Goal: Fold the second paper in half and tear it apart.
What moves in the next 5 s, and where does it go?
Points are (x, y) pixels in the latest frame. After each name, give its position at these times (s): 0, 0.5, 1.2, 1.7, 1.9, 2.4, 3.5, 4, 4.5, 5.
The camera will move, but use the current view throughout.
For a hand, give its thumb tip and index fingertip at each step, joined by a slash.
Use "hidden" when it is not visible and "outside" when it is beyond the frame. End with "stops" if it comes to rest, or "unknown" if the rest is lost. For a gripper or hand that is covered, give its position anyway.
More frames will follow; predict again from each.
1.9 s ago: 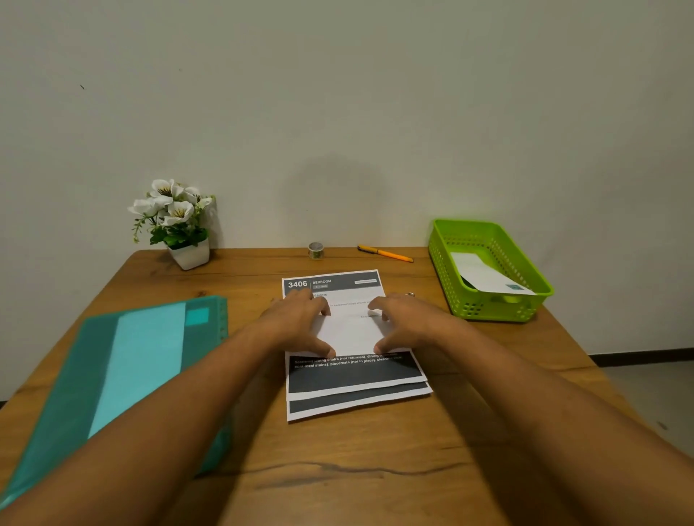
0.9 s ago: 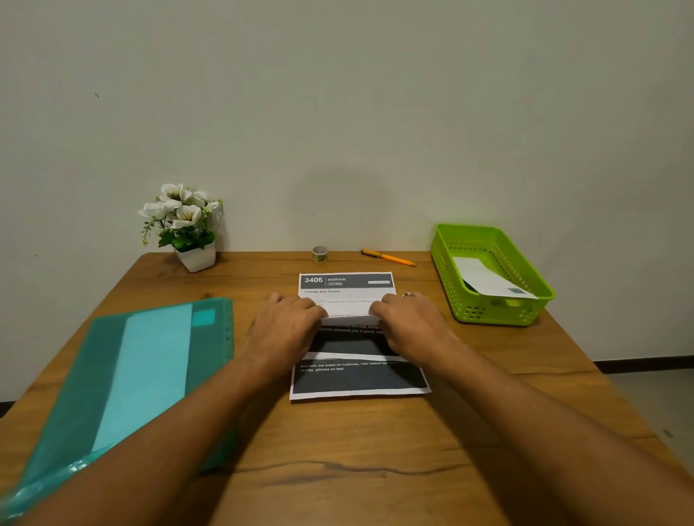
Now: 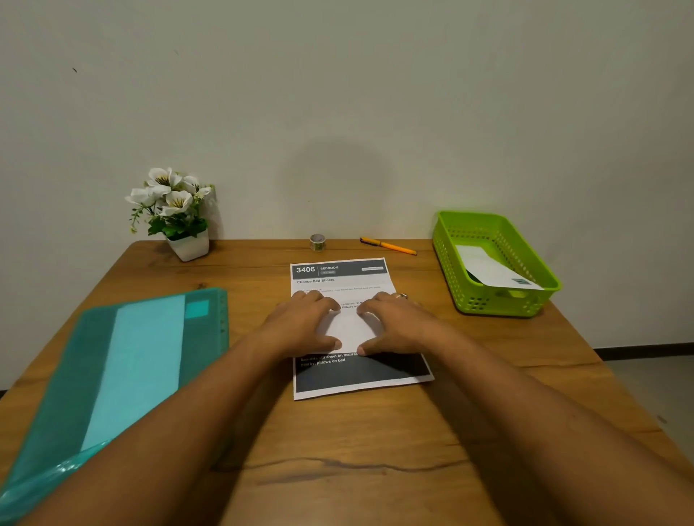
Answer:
folded printed paper: (349, 330) (349, 337) (339, 286) (335, 250) (331, 247) (326, 245) (326, 251) (341, 260) (349, 277) (325, 266)
left hand: (341, 339)/(339, 302) (342, 317)/(346, 300) (317, 249)/(315, 242) (325, 182)/(330, 191) (314, 177)/(323, 187) (264, 195)/(270, 192) (321, 227)/(321, 226) (331, 201)/(334, 199) (336, 212)/(336, 213) (280, 209)/(280, 207)
right hand: (354, 348)/(357, 306) (347, 326)/(353, 306) (344, 264)/(352, 283) (338, 208)/(335, 228) (350, 225)/(346, 244) (382, 234)/(380, 243) (375, 218)/(366, 224) (356, 213)/(356, 226) (340, 224)/(331, 232) (372, 264)/(366, 274)

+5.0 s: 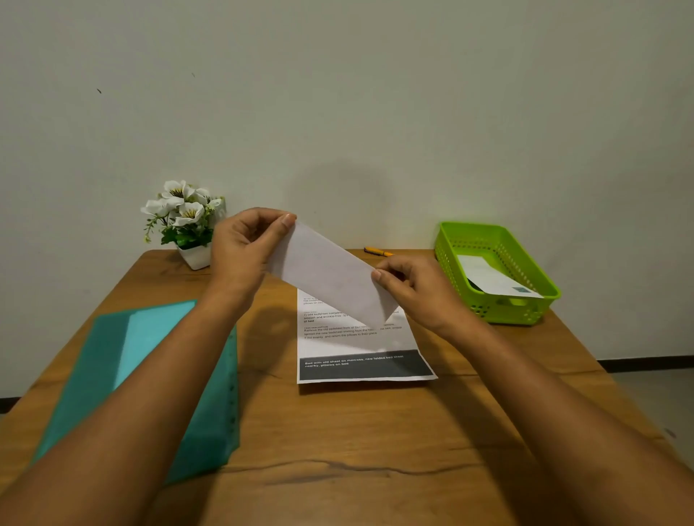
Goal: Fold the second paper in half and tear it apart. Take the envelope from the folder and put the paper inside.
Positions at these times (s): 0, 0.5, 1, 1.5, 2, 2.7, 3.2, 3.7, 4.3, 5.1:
folded printed paper: (331, 272) (350, 326) (354, 336) (337, 333) (335, 338) (337, 336) (347, 331) (337, 329) (346, 327) (346, 327)
teal plastic folder: (133, 380) (133, 380) (133, 380) (133, 380) (133, 380) (133, 380) (133, 380) (133, 380) (126, 399) (109, 435)
left hand: (289, 219)/(289, 217) (340, 318)/(337, 292) (338, 333)/(337, 315) (332, 329)/(332, 313) (330, 337)/(331, 331) (322, 334)/(327, 321) (324, 328)/(317, 303) (307, 336)/(305, 307) (110, 437)/(115, 432) (110, 477)/(124, 450)
right hand: (376, 271)/(370, 281) (385, 308)/(377, 309) (394, 317)/(390, 319) (341, 331)/(337, 313) (342, 333)/(338, 317) (345, 337)/(348, 311) (374, 337)/(386, 310) (362, 335)/(375, 310) (136, 441)/(147, 435) (131, 484)/(133, 437)

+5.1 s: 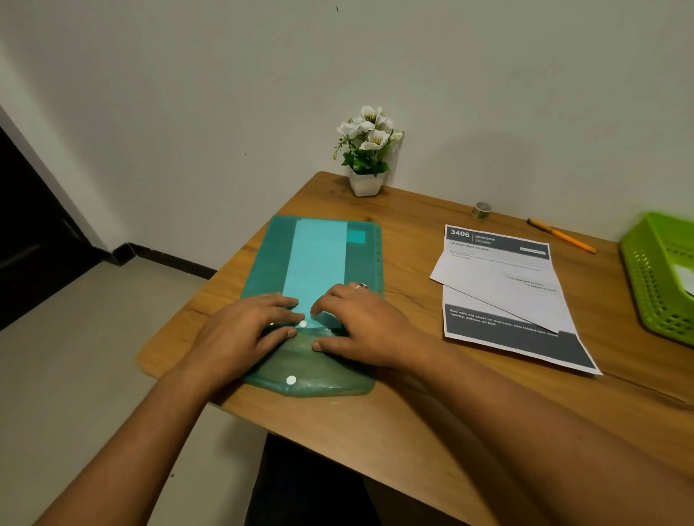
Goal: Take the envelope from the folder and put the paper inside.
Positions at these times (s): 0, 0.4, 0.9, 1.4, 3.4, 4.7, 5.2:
white envelope: (317, 264) (317, 264) (315, 260) (319, 263) (530, 207) (454, 254) (444, 243)
teal plastic folder: (314, 293) (315, 288) (314, 288) (315, 292) (406, 256) stops
left hand: (297, 327)/(303, 314) (288, 299)/(285, 305) (294, 307)/(294, 304) (296, 321)/(298, 304) (549, 169)/(554, 173) (453, 262)/(456, 258) (508, 271)/(499, 260)
right hand: (310, 338)/(312, 307) (314, 326)/(298, 304) (325, 311)/(323, 305) (320, 317)/(325, 319) (623, 181)/(614, 178) (522, 262)/(508, 266) (510, 275)/(514, 271)

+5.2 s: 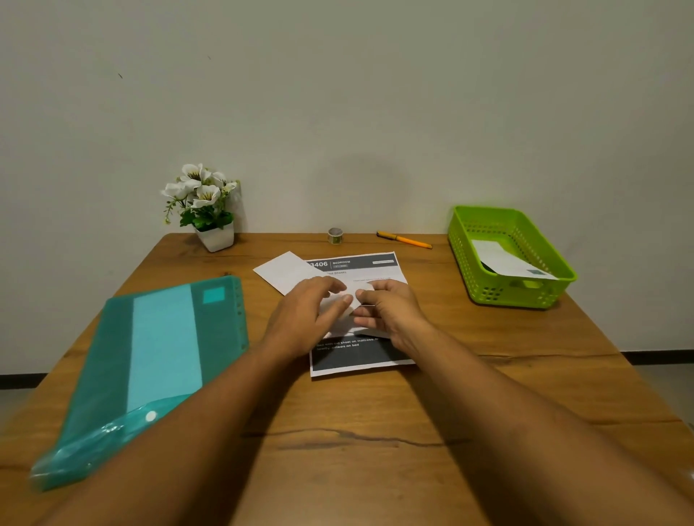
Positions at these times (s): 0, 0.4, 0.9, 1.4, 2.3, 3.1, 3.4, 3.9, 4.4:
folded printed paper: (349, 324) (349, 324) (349, 315) (381, 318) (407, 316) (390, 336) (378, 339) (366, 338) (353, 332)
left hand: (349, 294)/(344, 285) (341, 304)/(339, 304) (327, 305)/(329, 301) (325, 307)/(325, 293) (330, 306)/(323, 300) (322, 301)/(321, 301) stops
right hand: (358, 295)/(362, 289) (369, 296)/(368, 285) (351, 325)/(363, 288) (405, 329)/(412, 312) (394, 289)/(406, 293) (376, 308)/(382, 303) (365, 309)/(370, 307) (350, 310)/(352, 306) (358, 325)/(361, 308)

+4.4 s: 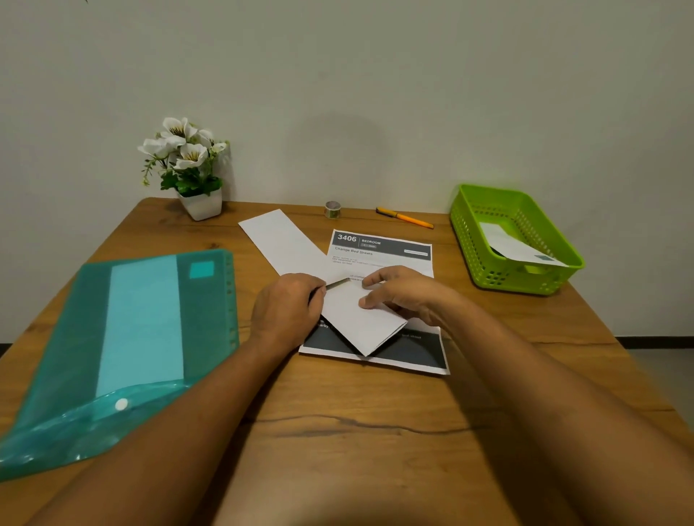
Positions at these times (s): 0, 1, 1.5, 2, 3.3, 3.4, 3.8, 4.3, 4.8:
folded printed paper: (358, 314) (338, 301) (337, 294) (338, 289) hidden hidden hidden hidden hidden
white envelope: (292, 249) (297, 249) (294, 248) (299, 250) (343, 203) (355, 197) (380, 166) (366, 225) (374, 224)
left hand: (321, 283)/(323, 280) (321, 280)/(322, 273) (320, 278)/(322, 274) (326, 284)/(327, 279) (336, 155)/(329, 111) (346, 137)/(351, 128) (348, 107)/(360, 95) (355, 195)/(359, 179) (345, 178)/(335, 138)
right hand: (359, 306)/(361, 288) (347, 294)/(352, 277) (349, 300)/(355, 281) (343, 293)/(350, 275) (368, 135)/(365, 141) (370, 118)/(365, 123) (407, 124)/(402, 105) (387, 216)/(379, 204) (392, 200)/(405, 173)

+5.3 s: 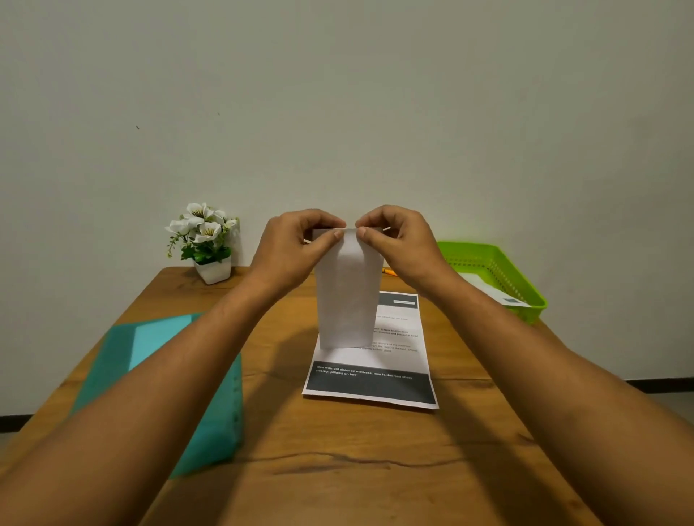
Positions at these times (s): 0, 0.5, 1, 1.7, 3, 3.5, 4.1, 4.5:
white envelope: (349, 286) (349, 281) (341, 307) (319, 346) (313, 352) (309, 351) (309, 349) (322, 346)
left hand: (339, 227)/(342, 223) (335, 230)/(340, 229) (278, 274)/(279, 272) (283, 335)/(286, 328) (273, 355)/(278, 349) (273, 355)/(277, 350) (274, 354)/(277, 349) (275, 354)/(273, 355)
right hand: (361, 228)/(358, 227) (353, 230)/(353, 231) (342, 293)/(343, 281) (313, 338)/(301, 324) (302, 335)/(288, 319) (299, 343)/(282, 325) (294, 344)/(281, 329) (296, 343)/(293, 321)

